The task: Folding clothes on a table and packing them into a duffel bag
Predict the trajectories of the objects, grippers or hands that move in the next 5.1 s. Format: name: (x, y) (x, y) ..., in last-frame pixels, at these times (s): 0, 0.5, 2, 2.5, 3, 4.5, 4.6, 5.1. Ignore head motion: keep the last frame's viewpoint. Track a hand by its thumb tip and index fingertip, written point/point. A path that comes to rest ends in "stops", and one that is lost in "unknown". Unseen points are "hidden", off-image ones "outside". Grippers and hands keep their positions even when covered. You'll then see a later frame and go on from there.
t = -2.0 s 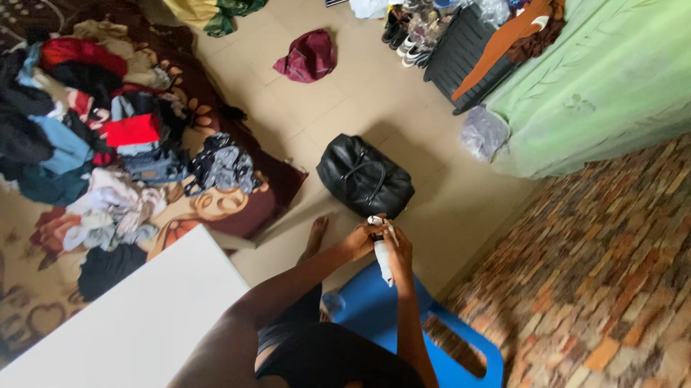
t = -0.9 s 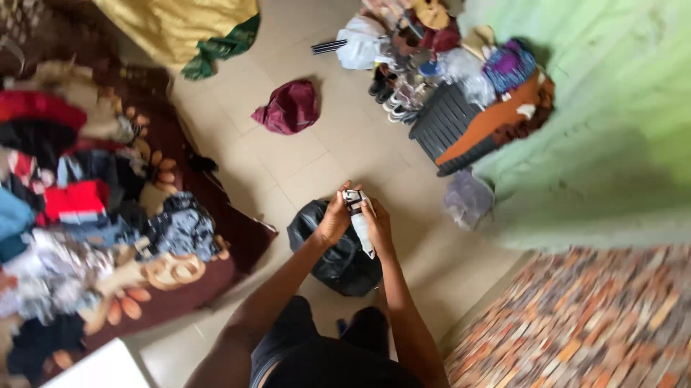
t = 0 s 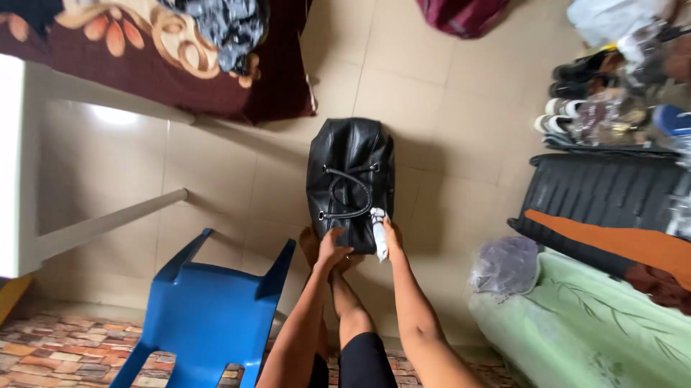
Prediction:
folded white garment with black print: (379, 234) (308, 253) (362, 248) (338, 203) (328, 157) (309, 188) (309, 191) (310, 220)
black leather duffel bag: (351, 183) (346, 186) (345, 187) (337, 194) (341, 185) (345, 184) (344, 182) (338, 185)
left hand: (355, 248)/(345, 227) (341, 248)/(336, 236) (343, 260)/(344, 258) (348, 207)/(342, 204) (337, 158)/(327, 160) (315, 184)/(313, 191) (314, 187)/(311, 193) (316, 215)/(313, 219)
right hand: (384, 214)/(382, 220) (294, 244)/(289, 230) (360, 235)/(366, 236) (344, 198)/(350, 192) (354, 140)/(356, 139) (334, 200)/(342, 203) (342, 238)/(339, 238) (333, 197)/(348, 194)

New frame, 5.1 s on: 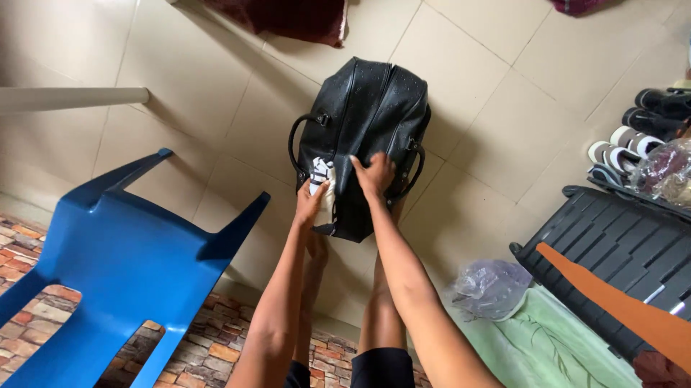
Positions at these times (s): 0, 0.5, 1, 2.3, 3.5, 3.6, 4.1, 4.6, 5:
folded white garment with black print: (322, 181) (357, 176) (368, 168) (376, 183) (372, 180) hidden hidden hidden hidden
left hand: (332, 178)/(326, 182) (365, 171)/(361, 172) (376, 166)/(371, 165) (380, 225)/(378, 213) (366, 202)/(368, 183) (363, 194)/(364, 181) (346, 179)/(344, 179) (311, 215)/(311, 214) (313, 230)/(315, 225)
right hand: (353, 159)/(372, 161) (399, 187)/(401, 190) (399, 186)/(392, 164) (386, 183)/(390, 172) (372, 198)/(369, 196) (365, 184)/(361, 183) (378, 168)/(393, 154) (343, 239)/(342, 235) (332, 226)/(334, 231)

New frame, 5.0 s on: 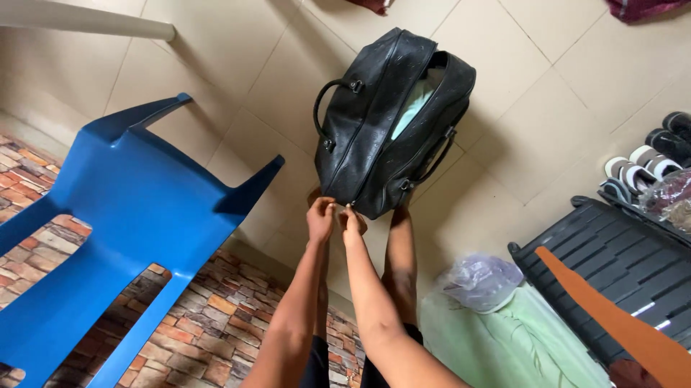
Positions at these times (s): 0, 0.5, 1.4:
black leather duffel bag: (393, 122) (387, 128) (369, 143)
left hand: (330, 203)/(332, 198) (338, 209)/(345, 187) (416, 122)/(398, 109)
right hand: (345, 202)/(346, 208) (349, 204)/(351, 210) (426, 71)/(426, 70)

